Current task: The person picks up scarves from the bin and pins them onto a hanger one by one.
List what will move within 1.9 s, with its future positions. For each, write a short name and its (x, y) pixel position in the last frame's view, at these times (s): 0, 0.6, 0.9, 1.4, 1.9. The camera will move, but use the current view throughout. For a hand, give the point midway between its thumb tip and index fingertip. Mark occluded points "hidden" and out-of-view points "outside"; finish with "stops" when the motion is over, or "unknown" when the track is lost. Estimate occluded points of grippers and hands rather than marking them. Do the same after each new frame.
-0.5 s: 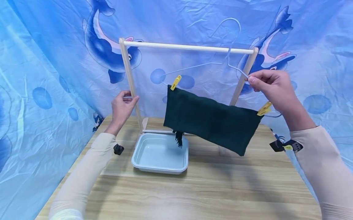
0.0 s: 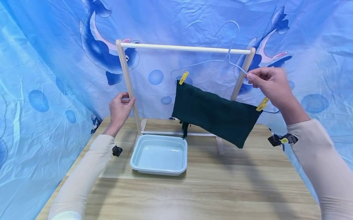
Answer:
light blue hanger with pinned dark green scarf: (217, 106) (214, 107) (212, 111) stops
right hand: (246, 74) (238, 80) (235, 84) (231, 90) (231, 90)

